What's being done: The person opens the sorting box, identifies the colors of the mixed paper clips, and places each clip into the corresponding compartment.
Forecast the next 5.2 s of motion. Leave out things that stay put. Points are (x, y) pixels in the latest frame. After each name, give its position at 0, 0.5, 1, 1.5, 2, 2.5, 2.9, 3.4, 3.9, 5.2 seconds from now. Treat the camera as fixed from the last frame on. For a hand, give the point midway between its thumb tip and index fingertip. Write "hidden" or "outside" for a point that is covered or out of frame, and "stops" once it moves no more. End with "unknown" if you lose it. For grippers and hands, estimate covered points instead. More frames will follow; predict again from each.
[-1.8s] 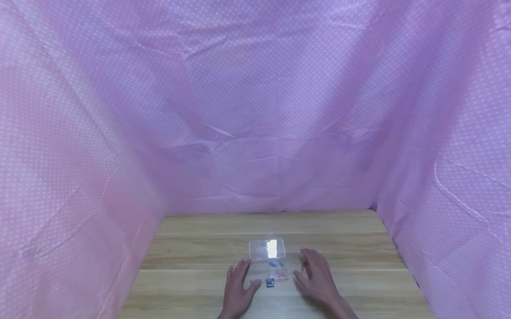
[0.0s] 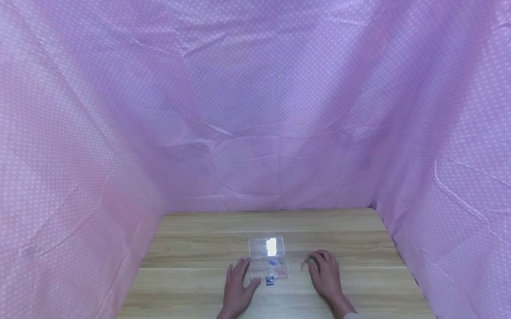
blue paper clip: (308, 259) (308, 261) (309, 261) (310, 261) (310, 263) (301, 264) (294, 262) (281, 261) (276, 260) hidden
right hand: (308, 262) (308, 265) (310, 265) (311, 266) (311, 269) (302, 268) (296, 268) (282, 267) (277, 264) (273, 261)

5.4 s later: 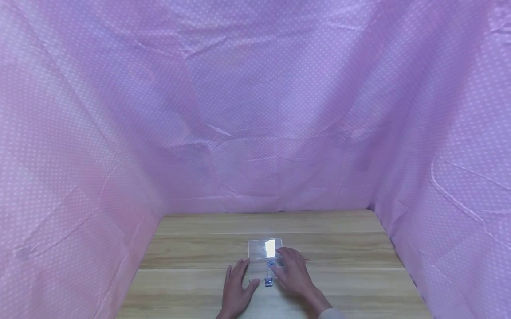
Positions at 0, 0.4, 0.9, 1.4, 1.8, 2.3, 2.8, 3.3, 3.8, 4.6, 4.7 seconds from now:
red paper clip: (306, 260) (306, 260) (306, 260) (306, 260) (306, 260) (305, 259) (305, 260) (305, 260) (304, 259) (295, 259) (293, 259)
right hand: (273, 261) (278, 261) (292, 262) (303, 261) (307, 263) (306, 262) (306, 263) (306, 263) (307, 262) (297, 262) (296, 262)

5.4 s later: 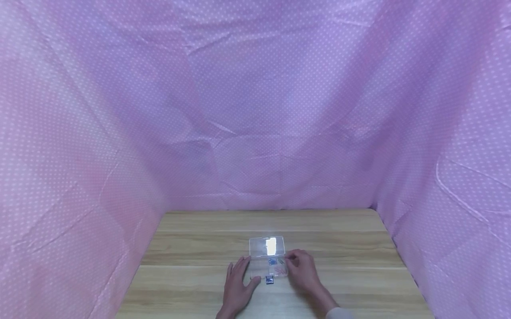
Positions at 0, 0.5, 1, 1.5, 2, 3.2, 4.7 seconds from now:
red paper clip: (283, 257) (276, 258) (270, 258) (265, 258) (263, 260) stops
right hand: (284, 263) (276, 263) (270, 263) (264, 263) (261, 261) (269, 261) (302, 263)

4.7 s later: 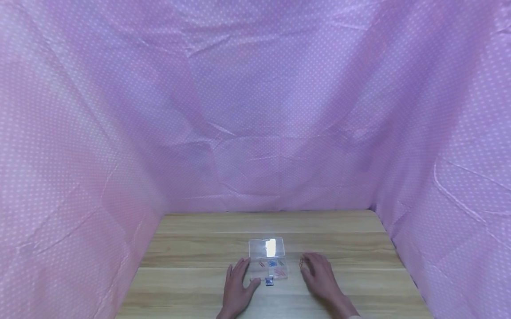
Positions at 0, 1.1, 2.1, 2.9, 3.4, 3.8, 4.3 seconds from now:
red paper clip: (301, 261) (301, 259) (302, 261) (304, 263) (300, 262) (291, 260) (277, 258)
right hand: (301, 264) (299, 262) (302, 265) (305, 268) (301, 266) (291, 265) (277, 263)

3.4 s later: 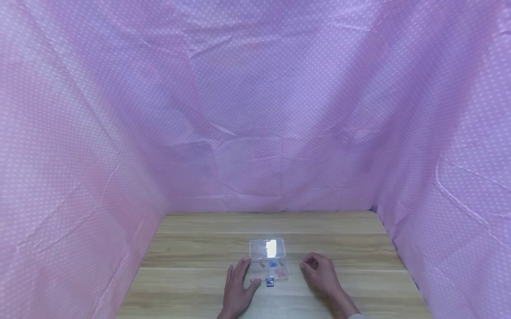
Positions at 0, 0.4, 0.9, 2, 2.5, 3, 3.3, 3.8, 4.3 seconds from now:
red paper clip: (301, 263) (292, 261) (278, 258) (264, 261) (260, 265) stops
right hand: (302, 267) (292, 266) (278, 264) (264, 264) (262, 262) (266, 259) (271, 260) (280, 263) (293, 265)

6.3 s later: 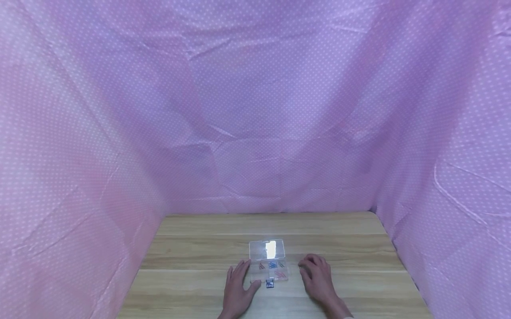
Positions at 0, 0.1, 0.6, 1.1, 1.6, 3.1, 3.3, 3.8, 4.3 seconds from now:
red paper clip: (301, 268) (301, 268) (301, 267) (300, 267) (296, 265) (270, 261) (266, 262) (263, 263) hidden
right hand: (299, 271) (299, 272) (300, 272) (300, 272) (296, 269) (269, 265) (267, 266) (263, 266) unknown

